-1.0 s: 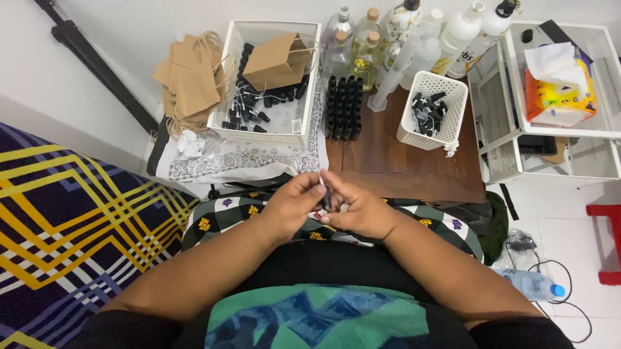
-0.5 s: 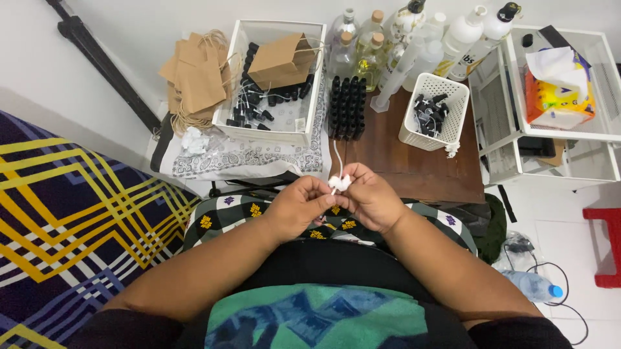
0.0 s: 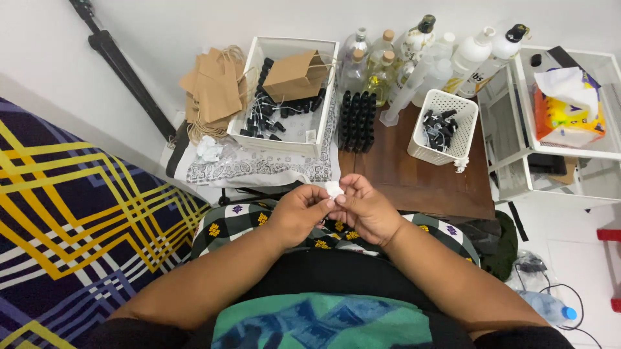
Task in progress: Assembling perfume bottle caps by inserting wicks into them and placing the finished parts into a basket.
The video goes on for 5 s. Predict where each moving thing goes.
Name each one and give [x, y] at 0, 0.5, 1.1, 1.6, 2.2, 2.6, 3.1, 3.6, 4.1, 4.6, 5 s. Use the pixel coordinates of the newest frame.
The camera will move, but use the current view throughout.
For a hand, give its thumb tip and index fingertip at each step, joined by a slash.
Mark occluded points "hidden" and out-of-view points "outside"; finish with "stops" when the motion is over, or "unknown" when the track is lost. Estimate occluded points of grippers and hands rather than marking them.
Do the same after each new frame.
small white tissue wad: [334, 189] [339, 191] [358, 174] [371, 165] [361, 193] [405, 181] [426, 172] [350, 172] [410, 123] [361, 172] [431, 135]
thin white wick tube: [345, 181] [342, 185] [353, 189] [355, 191] [367, 172] [396, 196] [387, 188] [361, 165] [364, 138] [364, 145] hidden
left hand: [333, 201]/[330, 199] [343, 211]/[340, 203] [339, 216]/[337, 208] [339, 215]/[335, 210] [351, 205]/[348, 199] [379, 214]/[380, 211] [366, 211]/[367, 206] [339, 193]/[338, 189] [338, 159]/[339, 154] [360, 167]/[357, 171] [365, 175]/[359, 176]
right hand: [337, 196]/[339, 180] [338, 196]/[336, 199] [356, 181]/[355, 182] [368, 171]/[368, 171] [359, 199]/[353, 195] [403, 184]/[404, 192] [422, 172]/[416, 181] [351, 176]/[347, 180] [411, 121]/[402, 124] [359, 159]/[354, 162] [427, 129]/[425, 133]

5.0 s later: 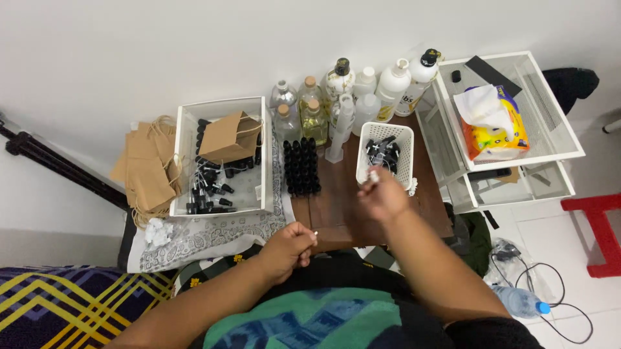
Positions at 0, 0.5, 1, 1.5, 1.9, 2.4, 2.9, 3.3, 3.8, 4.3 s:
small white tissue wad: [374, 176] [389, 179] [317, 211] [301, 229] [305, 246] [311, 234] [311, 240] stops
black perfume spray cap: [313, 236] [296, 227] [305, 221] [289, 230] [293, 243] [299, 231] [300, 238] stops
left hand: [316, 234]/[312, 236] [295, 217]/[296, 216] [306, 227]/[301, 220] [296, 234]/[296, 228] [301, 247]/[301, 235] [297, 236]/[298, 237] [299, 240]/[299, 241] [297, 237]/[300, 230] [302, 241]/[301, 234] [302, 245]/[298, 234]
right hand: [369, 171]/[367, 175] [384, 178]/[395, 170] [327, 216]/[316, 204] [305, 238]/[298, 221] [307, 248]/[307, 244] [313, 236]/[310, 230] [312, 244]/[311, 239] stops

